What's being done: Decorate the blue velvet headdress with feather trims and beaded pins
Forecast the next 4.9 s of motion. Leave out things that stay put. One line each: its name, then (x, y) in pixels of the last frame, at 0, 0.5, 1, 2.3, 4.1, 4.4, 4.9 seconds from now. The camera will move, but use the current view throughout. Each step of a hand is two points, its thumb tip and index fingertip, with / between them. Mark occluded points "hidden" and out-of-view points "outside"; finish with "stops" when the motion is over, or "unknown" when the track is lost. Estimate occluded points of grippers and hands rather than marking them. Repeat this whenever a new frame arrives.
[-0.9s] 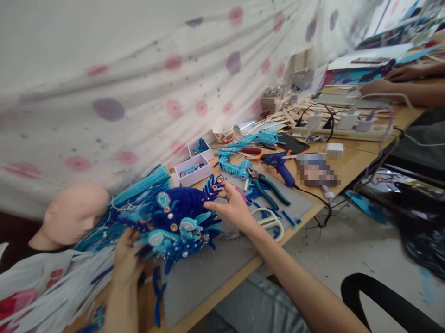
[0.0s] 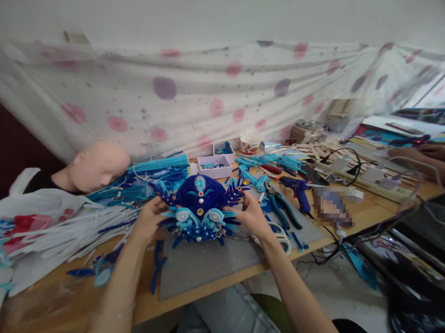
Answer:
blue velvet headdress: (200, 209) (200, 209) (200, 209) (200, 209) (200, 209) (200, 209) (205, 201)
dark blue beaded feather trim: (164, 194) (163, 193) (164, 193) (156, 195) (159, 190) (159, 185) (160, 180)
left hand: (181, 214)/(175, 200) (180, 213)/(175, 198) (180, 214)/(174, 202) (149, 194)/(152, 194) (171, 198)/(161, 187) (166, 189)/(164, 187) (168, 183)/(169, 184)
right hand: (222, 209)/(229, 197) (229, 202)/(232, 192) (230, 199)/(236, 195) (264, 183)/(263, 180) (206, 283)/(200, 265) (214, 255)/(207, 242) (211, 243)/(214, 229)

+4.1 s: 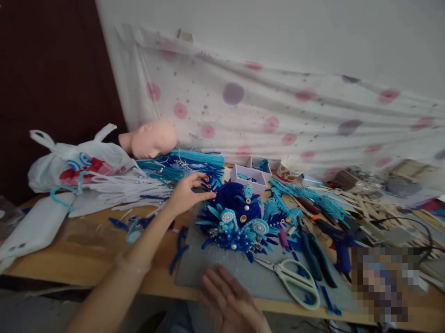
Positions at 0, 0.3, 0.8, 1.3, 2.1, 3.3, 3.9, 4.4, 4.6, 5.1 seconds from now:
blue velvet headdress: (236, 217) (236, 217) (243, 210) (248, 200) (259, 213) (272, 226) (281, 230) (283, 233) (279, 230) (271, 220)
dark blue beaded feather trim: (208, 183) (211, 179) (213, 175) (215, 168) (221, 183) (230, 190) (232, 196) (232, 197) (231, 196) hidden
left hand: (217, 195)/(209, 181) (218, 186)/(214, 182) (220, 181)/(217, 181) (219, 173)/(213, 172) (230, 189)/(225, 187) (232, 190)/(232, 185) (233, 192)/(234, 190) (233, 190)/(232, 194) (233, 190)/(232, 192) (251, 215)/(243, 209)
right hand: (229, 294)/(222, 271) (240, 269)/(232, 252) (244, 256)/(245, 243) (262, 231)/(258, 230) (271, 251)/(269, 244) (269, 249)/(271, 237) (258, 247)/(257, 241) (287, 239)/(283, 233) (292, 244)/(292, 232) (269, 254)/(265, 240)

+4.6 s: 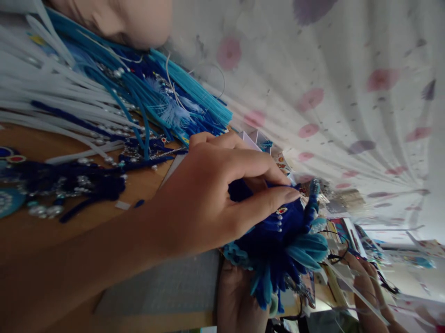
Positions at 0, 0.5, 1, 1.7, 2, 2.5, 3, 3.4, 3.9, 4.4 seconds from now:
blue velvet headdress: (277, 240) (269, 222) (270, 226) (276, 227) (282, 227) (263, 222) (254, 218) (258, 220) (259, 221) (262, 224)
dark blue beaded feather trim: (284, 205) hidden hidden hidden hidden (259, 214) (289, 192) (297, 212) (300, 202) (276, 178)
left hand: (298, 195)/(287, 195) (288, 242)/(277, 226) (265, 234)/(260, 249) (275, 227)/(270, 243) (266, 227)/(268, 247) (250, 228)/(274, 216) (302, 226)/(278, 216) (308, 244)/(276, 235) (318, 243)/(281, 211) (308, 216)/(264, 189)
right hand: (290, 264)/(292, 248) (253, 262)/(250, 241) (260, 259)/(260, 243) (253, 263)/(249, 239) (245, 264)/(239, 244) (258, 261)/(257, 241) (260, 257)/(258, 247) (263, 258)/(259, 247) (269, 262)/(261, 248) (272, 277)/(259, 260)

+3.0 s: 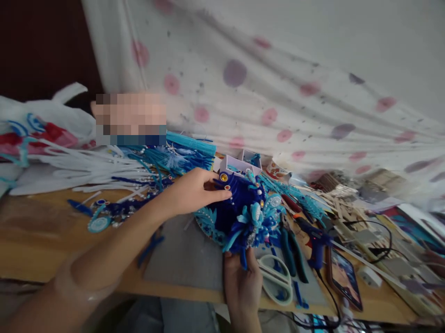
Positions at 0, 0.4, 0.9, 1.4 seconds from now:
dark blue beaded feather trim: (225, 181) (227, 189) (226, 184) (208, 176)
left hand: (232, 195)/(228, 197) (235, 203)/(226, 206) (239, 200)/(228, 193) (226, 188)/(214, 184)

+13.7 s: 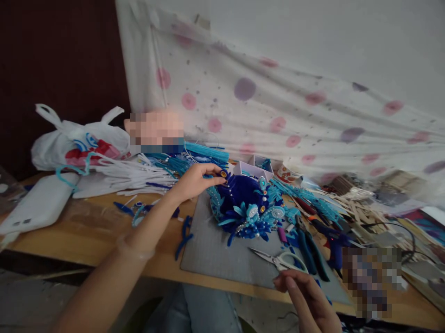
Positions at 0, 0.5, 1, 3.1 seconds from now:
dark blue beaded feather trim: (224, 176) (223, 183) (224, 186) (247, 211)
blue hot glue gun: (334, 241) (334, 241) (334, 241) (376, 278)
left hand: (226, 180)/(225, 178) (227, 188)/(226, 186) (231, 194)/(224, 191) (255, 212)/(238, 190)

